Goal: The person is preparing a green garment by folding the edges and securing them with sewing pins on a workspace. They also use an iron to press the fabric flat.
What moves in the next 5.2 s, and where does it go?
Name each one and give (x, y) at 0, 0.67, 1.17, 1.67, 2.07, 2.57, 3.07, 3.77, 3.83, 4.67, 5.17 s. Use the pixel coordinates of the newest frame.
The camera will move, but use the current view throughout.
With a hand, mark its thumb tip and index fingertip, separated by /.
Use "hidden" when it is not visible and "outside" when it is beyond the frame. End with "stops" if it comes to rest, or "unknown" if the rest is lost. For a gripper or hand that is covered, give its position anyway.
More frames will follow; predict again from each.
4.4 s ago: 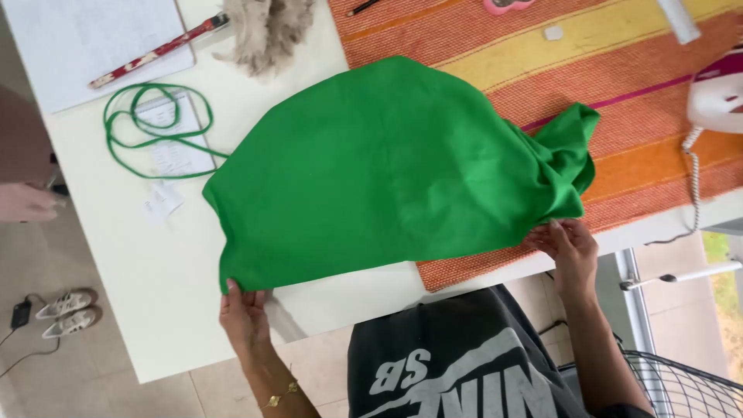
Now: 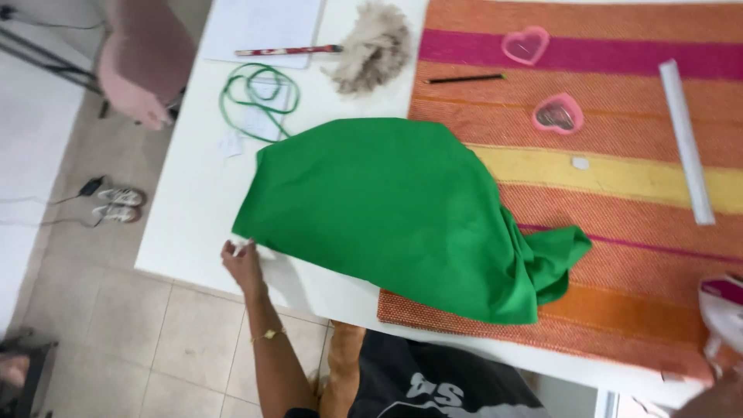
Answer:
green garment: (395, 215) (389, 215) (368, 228) (344, 243) (356, 241) (361, 251) (338, 244) (321, 245) (320, 246) (406, 291) (414, 274)
white and magenta iron: (723, 311) outside stops
left hand: (249, 240)/(227, 240) (236, 217)/(236, 221) unknown
right hand: (724, 373)/(736, 390) (533, 314)/(534, 310) unknown

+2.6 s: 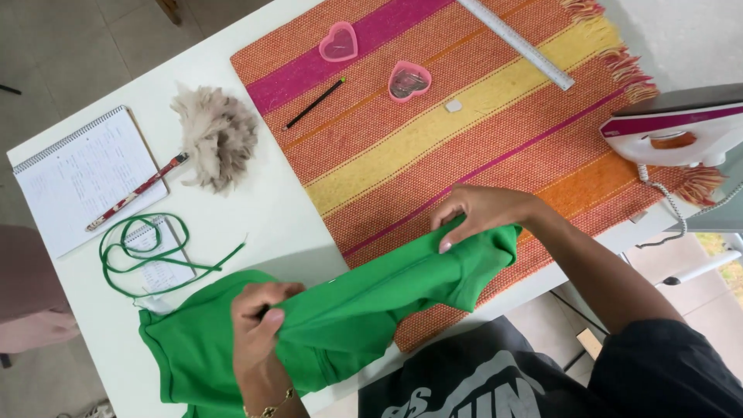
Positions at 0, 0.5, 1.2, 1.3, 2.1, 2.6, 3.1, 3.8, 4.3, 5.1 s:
green garment: (342, 313) (319, 323) (303, 346) (302, 349) (404, 315) (400, 286) (378, 301) (384, 299) (384, 297) (383, 303)
left hand: (283, 310)/(284, 313) (259, 320)/(245, 304) (262, 401)/(239, 407) (248, 414)/outside (384, 402)/(348, 401) (396, 228)/(382, 242) (375, 228)/(376, 241) (384, 235)/(382, 236) (387, 237)/(384, 231) (381, 232)/(376, 222)
right hand: (440, 249)/(433, 242) (433, 270)/(425, 267) (406, 276)/(400, 272) (416, 271)/(409, 269) (700, 198)/(698, 190) (499, 133)/(506, 121) (479, 124)/(486, 122) (393, 243)/(392, 238) (390, 243)/(391, 239) (393, 244)/(405, 241)

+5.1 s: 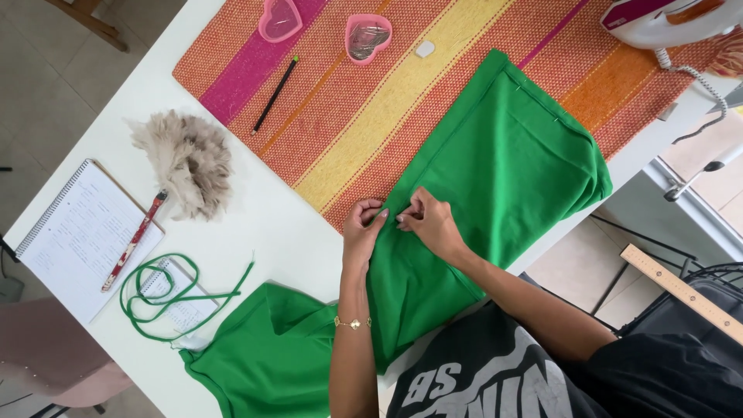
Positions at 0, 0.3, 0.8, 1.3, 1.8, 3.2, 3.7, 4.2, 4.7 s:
green garment: (412, 276) (410, 276) (419, 257) (439, 234) (493, 176) (500, 171) (494, 175) (497, 171) (498, 168)
left hand: (387, 210)/(379, 201) (389, 210)/(380, 201) (392, 208)/(382, 200) (407, 182)/(404, 185) (502, 68)/(491, 73) (514, 58)/(505, 55) (515, 58)/(509, 53) (512, 55)/(507, 50) (509, 58)/(502, 40)
right hand: (403, 219)/(415, 213) (400, 218)/(415, 213) (468, 130)/(473, 116) (457, 57)/(459, 51) (526, 65)/(524, 50) (520, 77)/(524, 73) (512, 81)/(515, 80) (518, 74)/(519, 70) (520, 67)/(521, 66)

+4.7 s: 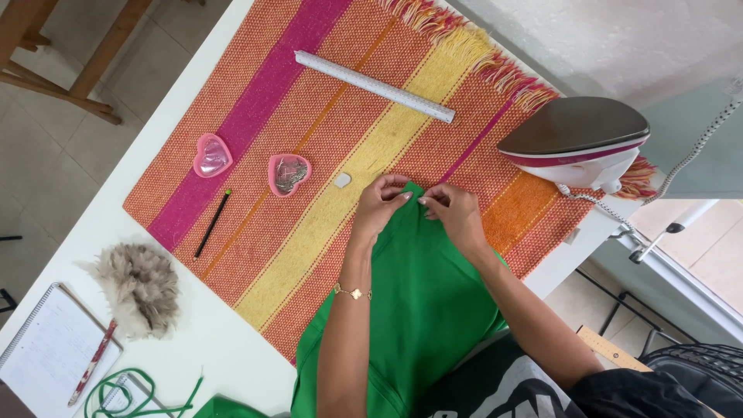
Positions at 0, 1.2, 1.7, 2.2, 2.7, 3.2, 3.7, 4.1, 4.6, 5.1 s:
green garment: (406, 302) (363, 380) (347, 393) (338, 382) (303, 410) outside outside (332, 399) (323, 404) (318, 412)
left hand: (411, 196)/(405, 176) (319, 368)/(323, 367) (317, 380)/(321, 383) (302, 333)/(302, 323) (289, 371)/(291, 360) outside outside outside outside outside
right hand: (423, 202)/(424, 200) (514, 266)/(513, 275) (505, 252)/(500, 267) (385, 211)/(374, 200) (301, 352)/(298, 341) (436, 331)/(432, 322) unknown

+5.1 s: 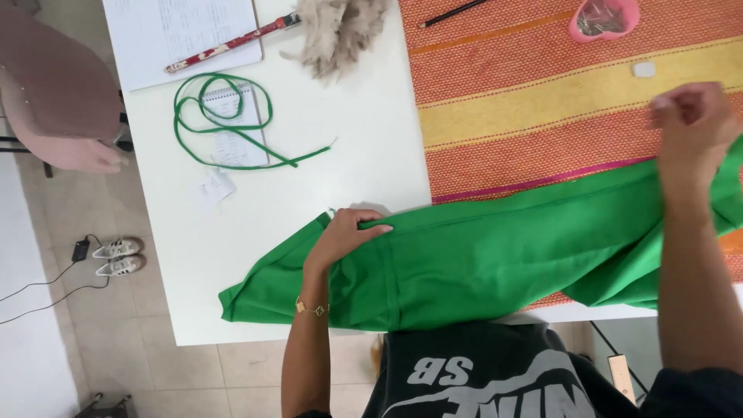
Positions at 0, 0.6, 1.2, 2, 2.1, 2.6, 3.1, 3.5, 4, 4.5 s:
green garment: (470, 261) (480, 256) stops
left hand: (389, 228)/(388, 230) (383, 230)/(387, 216) (380, 232)/(383, 217) (381, 232)/(382, 224) (381, 233)/(381, 226) (379, 237)/(381, 228) (381, 231)/(381, 225) (380, 235)/(381, 229) (381, 227)/(378, 218) (381, 233)/(378, 223)
right hand: (651, 107)/(658, 99) (388, 245)/(389, 233) (400, 244)/(404, 244) (386, 245)/(386, 249) (386, 244)/(386, 248) (386, 244)/(387, 247) (384, 243)/(388, 249) (383, 242)/(387, 248) (383, 245)/(387, 247) (385, 244)/(398, 234)

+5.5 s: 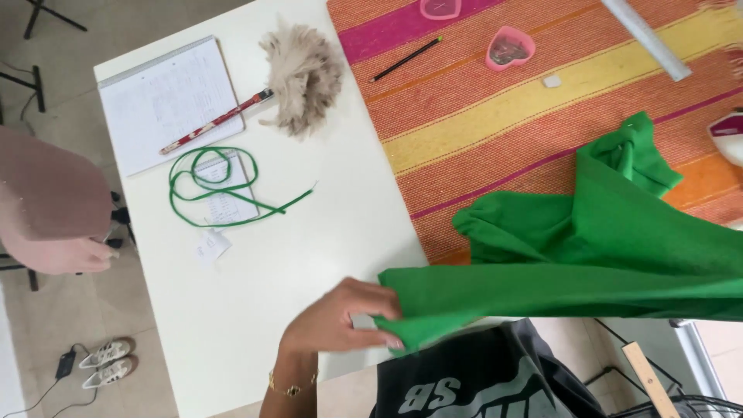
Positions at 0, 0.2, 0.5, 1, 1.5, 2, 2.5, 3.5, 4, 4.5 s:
green garment: (586, 255) (596, 250) (550, 239) (551, 240) (547, 233) (533, 241) (528, 240) (532, 240) stops
left hand: (403, 342)/(396, 333) (464, 290)/(456, 293) (448, 220)/(446, 225) (442, 221)/(441, 218) (437, 222)/(437, 217) (441, 230)/(438, 227) (434, 230)/(435, 231) (430, 227)/(431, 228) (431, 232)/(431, 228) (428, 225)/(430, 223)

